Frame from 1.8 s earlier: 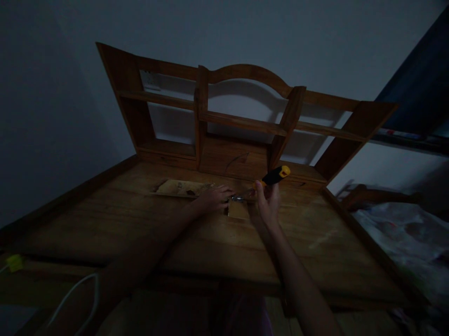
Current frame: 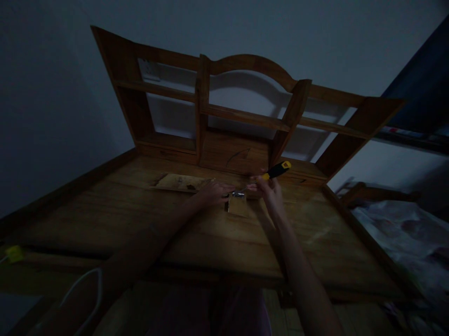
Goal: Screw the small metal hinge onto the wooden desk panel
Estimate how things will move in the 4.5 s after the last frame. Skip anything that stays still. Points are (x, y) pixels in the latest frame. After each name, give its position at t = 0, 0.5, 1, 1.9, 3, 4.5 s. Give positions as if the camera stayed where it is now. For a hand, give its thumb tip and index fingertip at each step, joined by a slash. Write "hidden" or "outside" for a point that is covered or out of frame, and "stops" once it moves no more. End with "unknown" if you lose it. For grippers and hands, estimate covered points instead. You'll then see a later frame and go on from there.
black and yellow screwdriver: (272, 174) (272, 174) (271, 173) hidden (275, 175) (261, 180)

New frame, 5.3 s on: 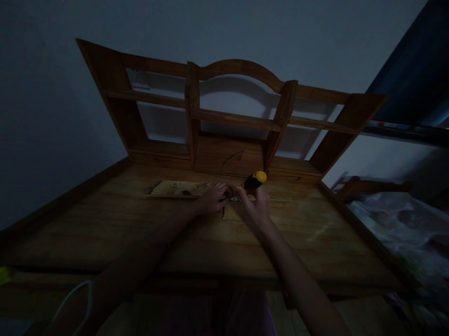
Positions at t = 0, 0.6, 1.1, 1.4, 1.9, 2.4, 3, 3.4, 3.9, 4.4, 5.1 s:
black and yellow screwdriver: (251, 184) (249, 182) (256, 185) (258, 178) (261, 177) (265, 180) (263, 186) (264, 185) (266, 188) (272, 192) (272, 193)
right hand: (238, 190)/(243, 189) (237, 189)/(244, 185) (242, 187)/(250, 182) (247, 184)/(256, 178) (250, 180)/(258, 173) (250, 179)/(263, 170) (249, 186)/(255, 177) (250, 185)/(258, 176) (254, 182)/(259, 180) (270, 179)/(269, 187) (272, 183)/(270, 188)

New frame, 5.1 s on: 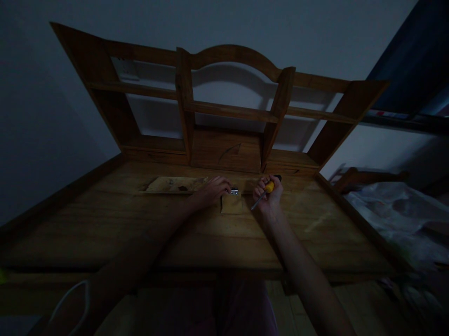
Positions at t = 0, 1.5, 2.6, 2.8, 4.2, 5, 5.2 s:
black and yellow screwdriver: (270, 186) (284, 174) (253, 179) (254, 179) (262, 178) (263, 173) (262, 173)
right hand: (269, 176)/(268, 181) (272, 166)/(269, 174) (237, 184)/(239, 181) (239, 184)/(237, 182) (249, 180)/(253, 173) (246, 178)/(255, 169) (247, 181)/(256, 161)

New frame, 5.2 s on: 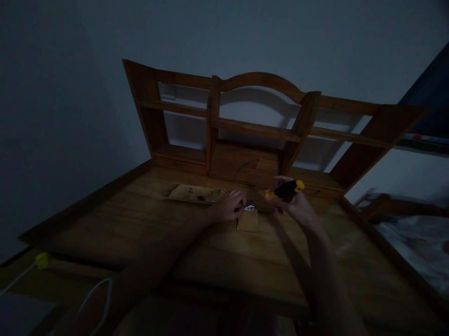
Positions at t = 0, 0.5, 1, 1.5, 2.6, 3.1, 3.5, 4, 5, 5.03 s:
black and yellow screwdriver: (282, 191) (262, 173) (258, 173) (252, 171) stops
right hand: (267, 199)/(275, 179) (257, 173)/(262, 167) (258, 174)/(253, 161) (249, 170)/(247, 162) (248, 169)/(247, 162) (248, 168)/(247, 160) (248, 169)/(247, 161) (251, 167)/(249, 159) (244, 164)/(247, 157) (243, 164)/(247, 156)

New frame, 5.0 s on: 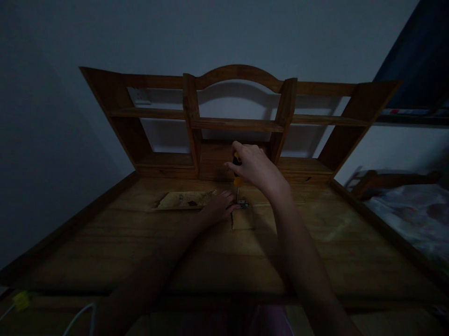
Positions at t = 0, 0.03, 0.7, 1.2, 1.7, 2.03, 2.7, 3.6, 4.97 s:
black and yellow screwdriver: (237, 169) (236, 168) (240, 165) (254, 157) (257, 157) (261, 155) (266, 155) (244, 165) (244, 162)
left hand: (238, 206)/(238, 201) (238, 206)/(238, 201) (238, 208)/(237, 204) (236, 206)/(238, 206) (235, 219)/(239, 197) (233, 223)/(238, 197) (230, 214)/(238, 197) (232, 212)/(236, 205) (233, 210)/(237, 207)
right hand: (229, 163)/(231, 155) (228, 163)/(231, 154) (235, 152)/(239, 150) (249, 144)/(255, 141) (254, 141)/(259, 141) (259, 138)/(266, 142) (263, 135)/(272, 141) (238, 155)/(245, 154) (242, 155)/(244, 147)

